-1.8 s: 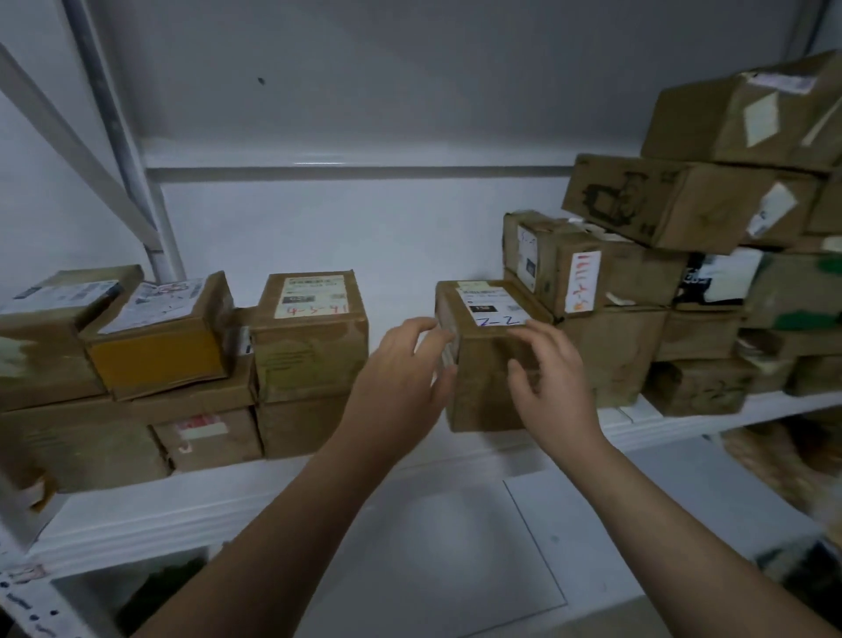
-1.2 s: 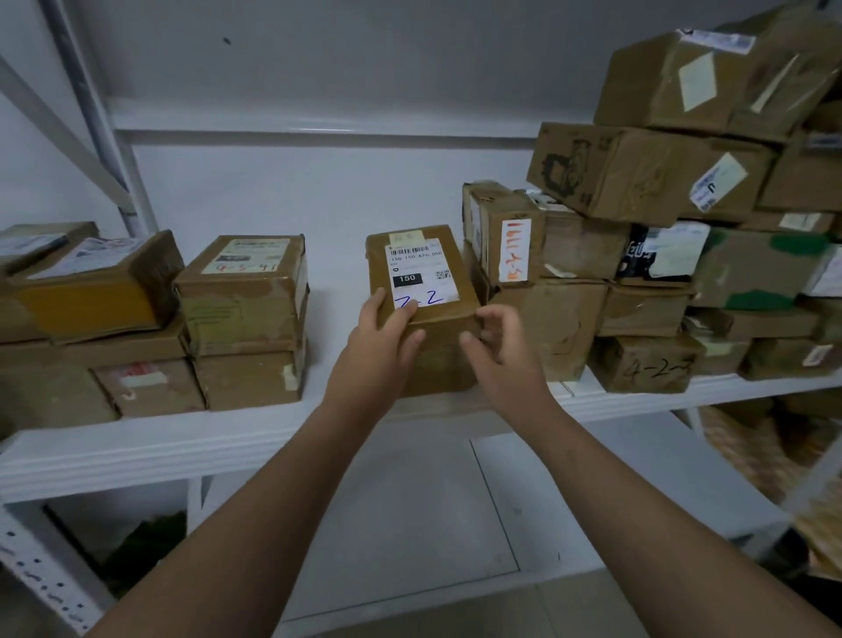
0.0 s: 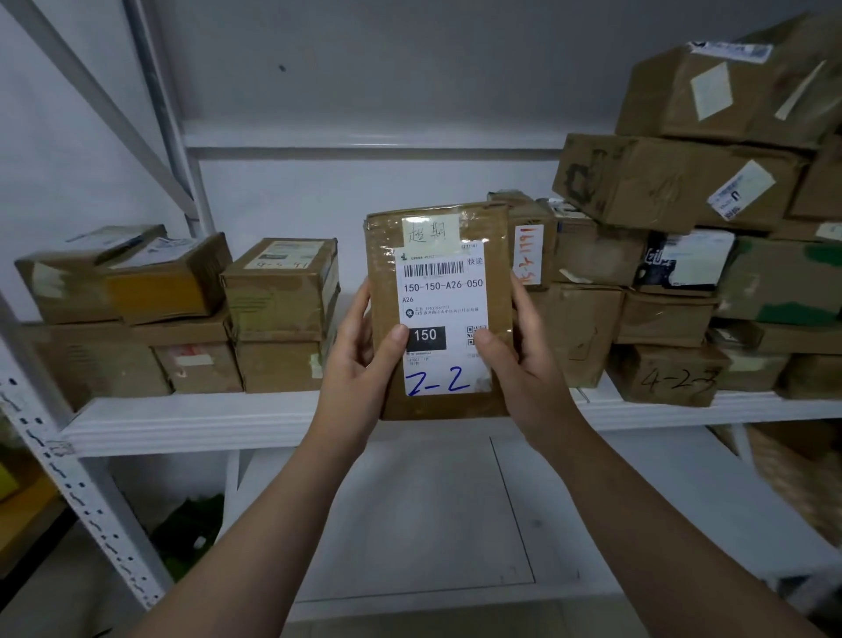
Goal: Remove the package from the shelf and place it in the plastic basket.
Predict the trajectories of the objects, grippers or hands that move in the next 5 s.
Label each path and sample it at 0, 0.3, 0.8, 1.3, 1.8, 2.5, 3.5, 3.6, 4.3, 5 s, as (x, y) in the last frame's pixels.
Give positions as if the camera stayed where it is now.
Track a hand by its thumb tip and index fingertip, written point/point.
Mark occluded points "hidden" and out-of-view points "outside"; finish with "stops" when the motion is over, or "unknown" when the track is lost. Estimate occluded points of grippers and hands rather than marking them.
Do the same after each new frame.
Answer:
cardboard box marked 2-2: (439, 310) (427, 315) (405, 352) (598, 562) outside outside outside outside outside outside
left hand: (404, 326)/(379, 274) (389, 332)/(362, 278) (354, 367)/(341, 304) (537, 578)/(542, 512) outside outside outside outside outside outside
right hand: (475, 329)/(507, 268) (464, 336)/(491, 270) (439, 383)/(471, 323) outside/(724, 608) unknown

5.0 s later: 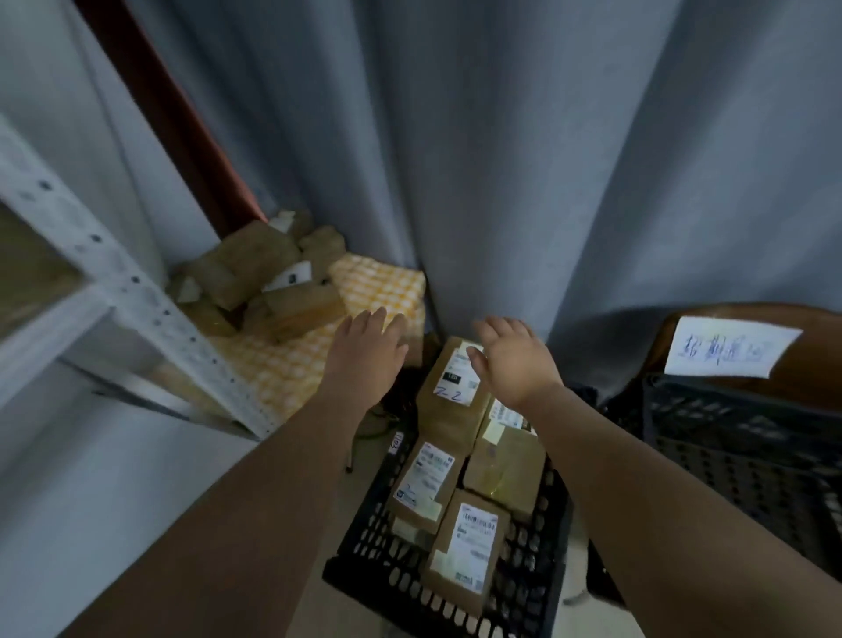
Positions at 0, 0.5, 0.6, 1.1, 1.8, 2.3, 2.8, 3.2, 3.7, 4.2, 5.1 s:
left hand: (402, 342)/(396, 311) outside outside unknown
right hand: (471, 343)/(475, 313) (210, 329)/(209, 248) outside unknown

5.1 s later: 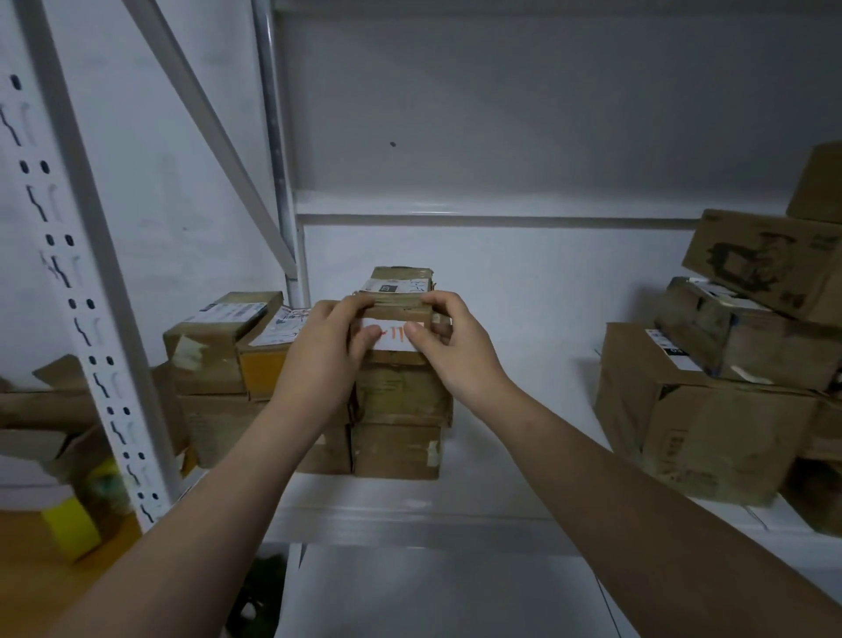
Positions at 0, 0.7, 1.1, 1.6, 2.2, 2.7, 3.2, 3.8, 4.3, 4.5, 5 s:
small cardboard box marked 4-3-16: (820, 182) (820, 182) (820, 182) outside outside (716, 268) (548, 421) (450, 274) (294, 216) (292, 262) (315, 292)
left hand: (373, 323)/(370, 293) (546, 293)/(539, 262) (788, 300)/(775, 255) outside outside (803, 288)/(789, 269) (555, 452)/(544, 427) (470, 351)/(425, 246) (331, 256)/(273, 195) (316, 271)/(258, 231) (309, 277)/(302, 257)
right hand: (404, 320)/(415, 296) (611, 306)/(618, 269) outside outside outside outside (637, 442)/(623, 416) (505, 297)/(514, 256) (359, 208)/(348, 187) (374, 293)/(386, 273) (370, 302)/(377, 278)

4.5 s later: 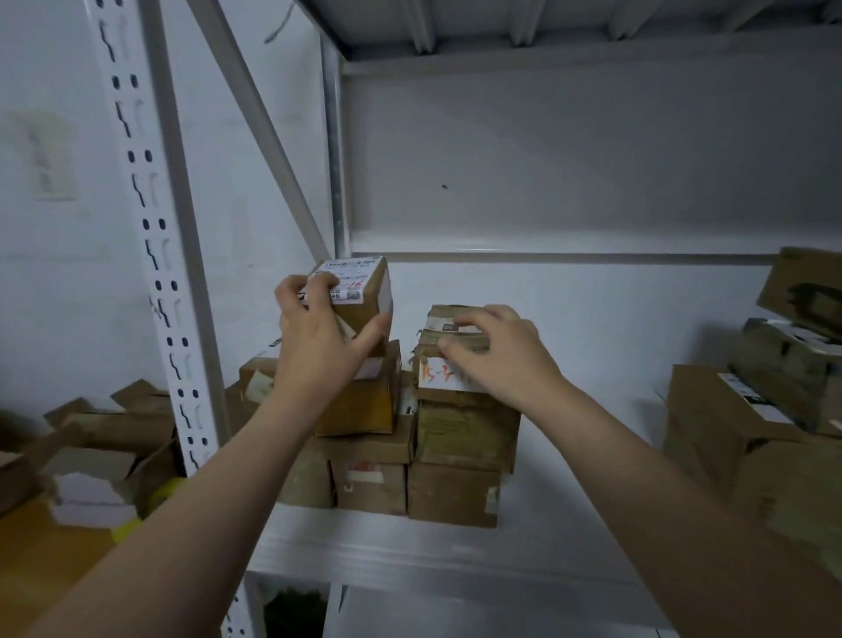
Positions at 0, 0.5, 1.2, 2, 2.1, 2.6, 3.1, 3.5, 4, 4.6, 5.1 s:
small cardboard box marked 4-3-16: (353, 300) (372, 328) (365, 323) stops
long cardboard box with a sticky note: (805, 287) (805, 287) (805, 287) outside outside outside outside outside outside hidden hidden
left hand: (386, 314)/(333, 276) (379, 318)/(370, 299) (741, 335)/(722, 288) outside outside outside outside outside outside unknown
right hand: (440, 335)/(450, 315) (435, 343)/(440, 319) (815, 354)/(799, 328) outside outside outside outside outside outside unknown

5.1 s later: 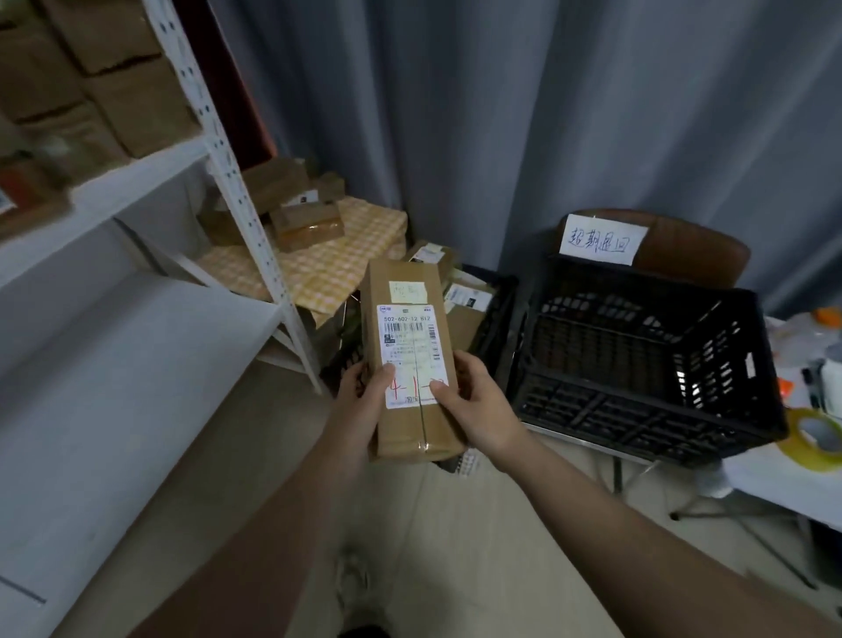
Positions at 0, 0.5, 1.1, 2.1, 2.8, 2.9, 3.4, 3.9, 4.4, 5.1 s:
long cardboard box with a sticky note: (412, 358) (422, 294) (409, 340) (385, 390) (383, 349) (383, 349) hidden hidden hidden hidden
left hand: (393, 364)/(375, 356) (393, 271)/(404, 288) (389, 304)/(380, 297) (359, 363)/(361, 354) (287, 257)/(277, 234) (254, 238)/(237, 211) outside unknown
right hand: (429, 380)/(444, 350) (400, 290)/(450, 282) (424, 361)/(425, 310) (399, 368)/(401, 348) (364, 242)/(363, 221) (342, 224)/(338, 199) outside unknown

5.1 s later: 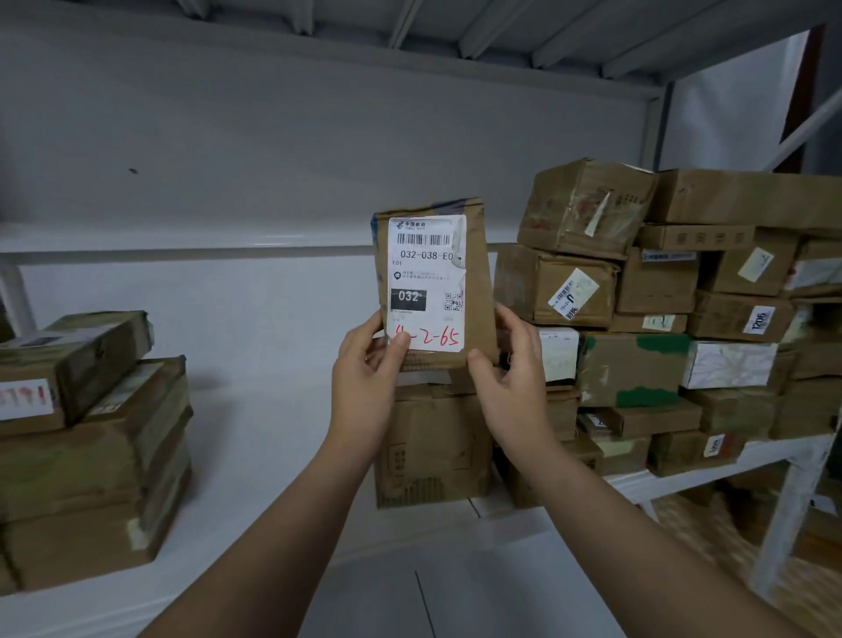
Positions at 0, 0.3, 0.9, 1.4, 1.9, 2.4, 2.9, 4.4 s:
cardboard box marked 4-2-65: (434, 283) (431, 283) (284, 355) (261, 467) (214, 480) (206, 488) stops
large square cardboard box labeled 032: (434, 441) (434, 441) (434, 441) (434, 441) (434, 441) (434, 441) (433, 420) (382, 403)
left hand: (402, 331)/(390, 302) (396, 334)/(382, 302) (254, 425)/(211, 367) (238, 513)/(237, 479) (160, 565)/(182, 524) (316, 494)/(316, 464) (394, 401)/(390, 399) (342, 488)/(287, 452)
right hand: (472, 348)/(493, 302) (466, 350)/(487, 306) (306, 419)/(342, 344) (263, 507)/(282, 465) (254, 509)/(245, 466) (366, 478)/(358, 456) (484, 419)/(487, 396) (420, 481)/(453, 412)

